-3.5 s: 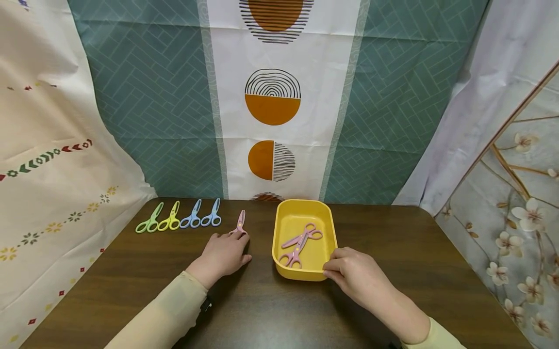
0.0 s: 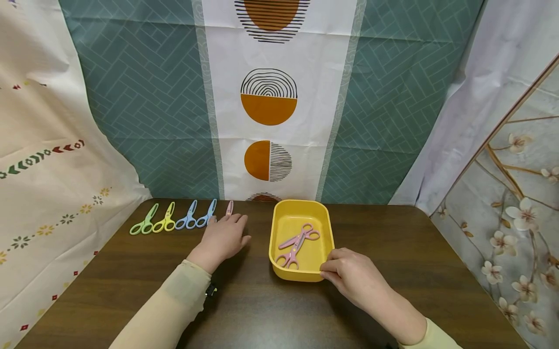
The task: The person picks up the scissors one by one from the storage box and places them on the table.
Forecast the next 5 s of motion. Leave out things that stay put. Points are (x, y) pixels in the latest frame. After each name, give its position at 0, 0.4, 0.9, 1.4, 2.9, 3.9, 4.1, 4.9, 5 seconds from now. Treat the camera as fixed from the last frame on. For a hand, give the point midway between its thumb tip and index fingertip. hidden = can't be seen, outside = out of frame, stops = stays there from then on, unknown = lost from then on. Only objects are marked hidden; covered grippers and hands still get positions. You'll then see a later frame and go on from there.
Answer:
pink scissors: (293, 253) (293, 253) (293, 253) (293, 253) (293, 253) (306, 240) stops
left hand: (245, 228) (252, 230) (265, 232) (277, 237) (297, 254) (297, 258) stops

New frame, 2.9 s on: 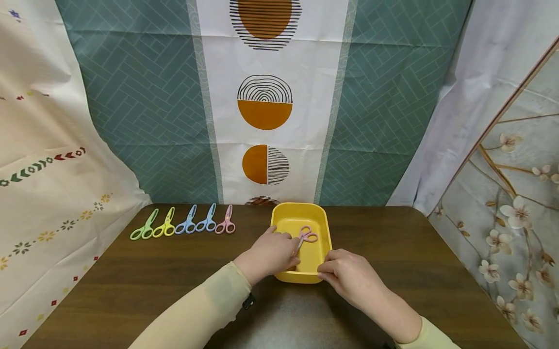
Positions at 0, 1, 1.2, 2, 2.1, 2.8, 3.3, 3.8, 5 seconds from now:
pink scissors: (300, 244) (300, 240) (301, 241) (302, 239) (303, 239) (304, 240) (304, 240) (304, 240) (302, 233)

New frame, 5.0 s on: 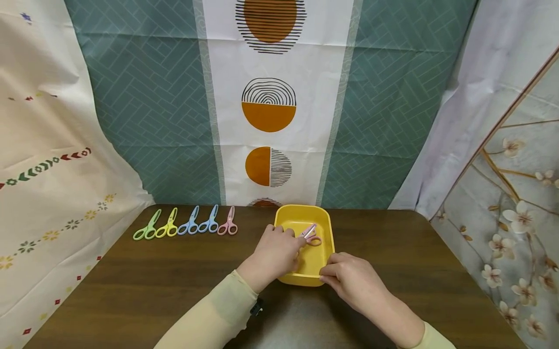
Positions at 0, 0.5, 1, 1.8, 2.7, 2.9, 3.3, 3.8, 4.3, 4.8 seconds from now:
pink scissors: (307, 235) (296, 228) (277, 227) (253, 239) (249, 253) (249, 254) (248, 256) stops
left hand: (298, 253) (287, 251) (269, 247) (245, 263) (243, 274) (242, 276) (243, 279) stops

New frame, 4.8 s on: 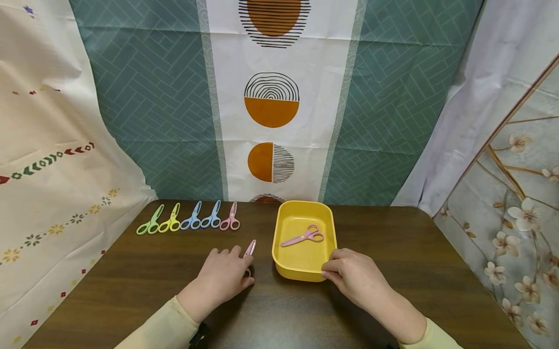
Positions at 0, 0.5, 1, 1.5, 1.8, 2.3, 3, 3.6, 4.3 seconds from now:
pink scissors: (249, 253) (247, 258) (247, 259) (247, 259) (247, 256) (250, 249) (255, 237) (256, 227) (255, 220)
left hand: (247, 276) (244, 291) (245, 293) (248, 292) (250, 287) (254, 278) (260, 262) (264, 249) (264, 239)

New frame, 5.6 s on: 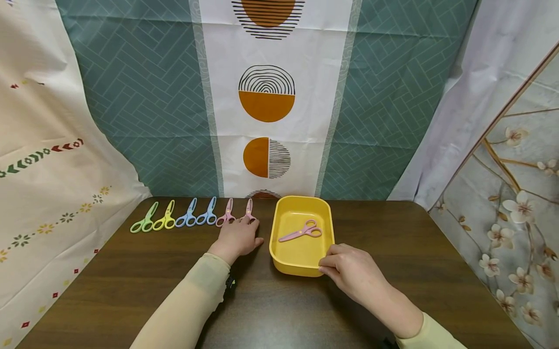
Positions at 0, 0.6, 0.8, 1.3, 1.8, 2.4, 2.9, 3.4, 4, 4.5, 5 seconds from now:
left hand: (257, 231) (257, 231) (257, 231) (257, 231) (259, 226) (268, 217) (287, 225) (296, 234) (298, 237) stops

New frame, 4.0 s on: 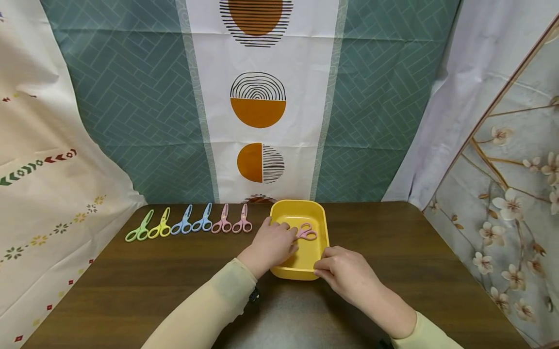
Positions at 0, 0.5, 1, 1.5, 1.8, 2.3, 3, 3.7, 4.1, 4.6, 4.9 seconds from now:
left hand: (294, 241) (294, 243) (294, 242) (293, 240) (293, 238) (292, 236) (293, 239) (294, 240) (295, 236) (287, 231) (280, 232)

